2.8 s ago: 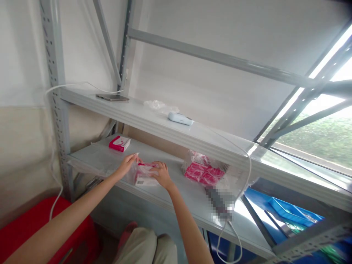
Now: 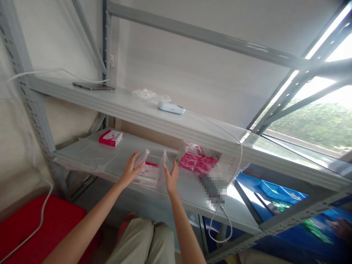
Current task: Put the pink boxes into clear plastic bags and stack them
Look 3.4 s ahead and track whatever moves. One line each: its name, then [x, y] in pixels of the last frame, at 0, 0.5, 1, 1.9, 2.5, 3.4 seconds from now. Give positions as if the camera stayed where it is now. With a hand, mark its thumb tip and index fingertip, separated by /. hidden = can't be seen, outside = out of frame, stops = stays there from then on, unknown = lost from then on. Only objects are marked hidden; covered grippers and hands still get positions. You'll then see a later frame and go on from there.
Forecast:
pink and white box: [147, 174] [146, 171] [148, 174] [151, 180] [150, 180] [151, 177]
clear plastic bag: [149, 170] [147, 169] [148, 170] [152, 177] stops
left hand: [142, 163]/[141, 154] [142, 151]/[144, 153] [151, 153]/[148, 158] [158, 170]/[163, 162] [153, 173]/[158, 171] [139, 162]/[143, 164]
right hand: [166, 165]/[174, 159] [163, 157]/[159, 162] [157, 151]/[156, 158] [164, 160]/[158, 166] [158, 167]/[155, 169] [168, 180]/[163, 183]

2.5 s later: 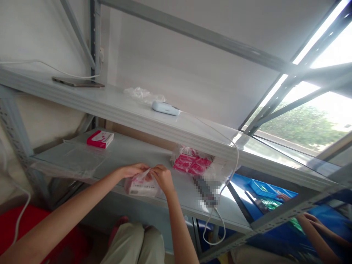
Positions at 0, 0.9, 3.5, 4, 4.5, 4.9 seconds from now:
pink and white box: [143, 186] [144, 181] [202, 163] [203, 161] [205, 157] [205, 157]
clear plastic bag: [143, 183] [144, 180] [203, 163] [204, 159] [204, 155] [204, 155]
left hand: [147, 177]/[152, 175] [132, 165]/[136, 167] [205, 152]/[204, 149] [105, 188]/[102, 175] [63, 192]/[60, 180] [78, 177]/[82, 178]
right hand: [152, 171]/[149, 173] [162, 184]/[157, 188] [210, 157]/[210, 155] [146, 183]/[148, 172] [136, 182]/[137, 173] [137, 183]/[138, 174]

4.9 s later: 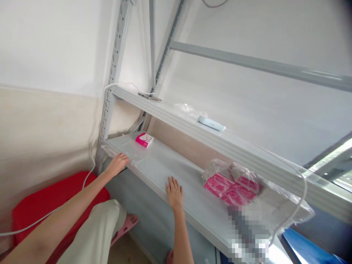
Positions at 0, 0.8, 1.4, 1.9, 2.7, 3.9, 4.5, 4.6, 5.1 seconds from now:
clear plastic bag: [125, 150] [173, 178] [169, 183] [182, 190] [185, 204] [172, 195] [176, 191] [176, 191] [174, 194]
left hand: [128, 161]/[130, 163] [164, 178]/[164, 172] [162, 184]/[160, 182] [165, 188]/[173, 187] [165, 187]/[168, 190] [160, 185]/[161, 184] [171, 195]/[175, 196] [174, 200]/[177, 199] [181, 205]/[187, 204]

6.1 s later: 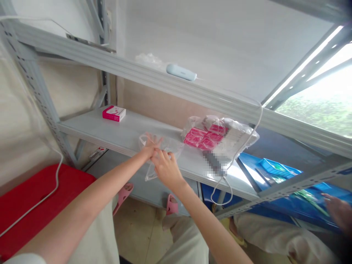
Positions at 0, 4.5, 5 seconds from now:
clear plastic bag: [161, 153] [154, 148] [157, 147]
left hand: [158, 154]/[162, 140] [133, 151]/[142, 142] unknown
right hand: [157, 165]/[153, 159] [161, 157]/[153, 144] [158, 156]/[149, 142]

